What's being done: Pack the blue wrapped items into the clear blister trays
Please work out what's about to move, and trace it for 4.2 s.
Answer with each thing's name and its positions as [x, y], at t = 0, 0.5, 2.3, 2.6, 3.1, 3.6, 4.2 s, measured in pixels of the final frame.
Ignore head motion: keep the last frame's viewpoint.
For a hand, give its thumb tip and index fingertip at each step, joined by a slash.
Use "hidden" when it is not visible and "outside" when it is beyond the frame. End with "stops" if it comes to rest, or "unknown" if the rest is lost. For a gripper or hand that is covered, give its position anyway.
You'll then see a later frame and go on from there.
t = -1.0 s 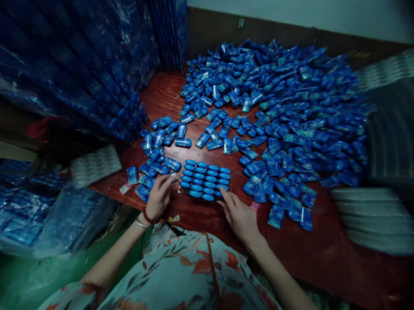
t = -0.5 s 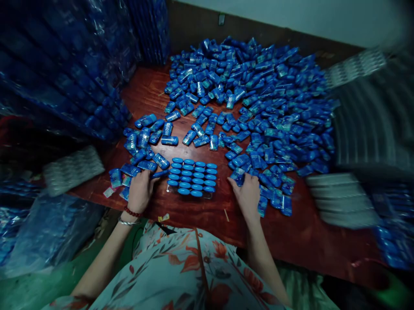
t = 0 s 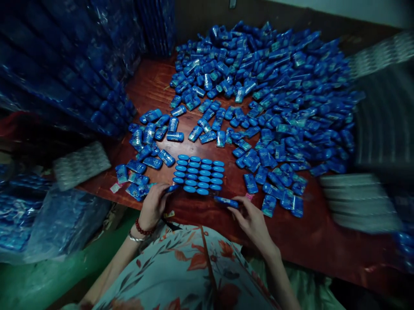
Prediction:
blue wrapped item: [226, 201] [215, 196] hidden hidden hidden hidden hidden
bunch of blue wrapped items: [148, 158] [148, 158] [148, 158] [148, 158] [146, 153] [141, 171] [143, 170]
small handful of blue wrapped items: hidden hidden hidden hidden hidden [193, 140] [213, 178]
left hand: [167, 194]/[172, 186] [176, 196]/[185, 190] unknown
right hand: [231, 206]/[231, 198] [225, 202]/[216, 196] unknown

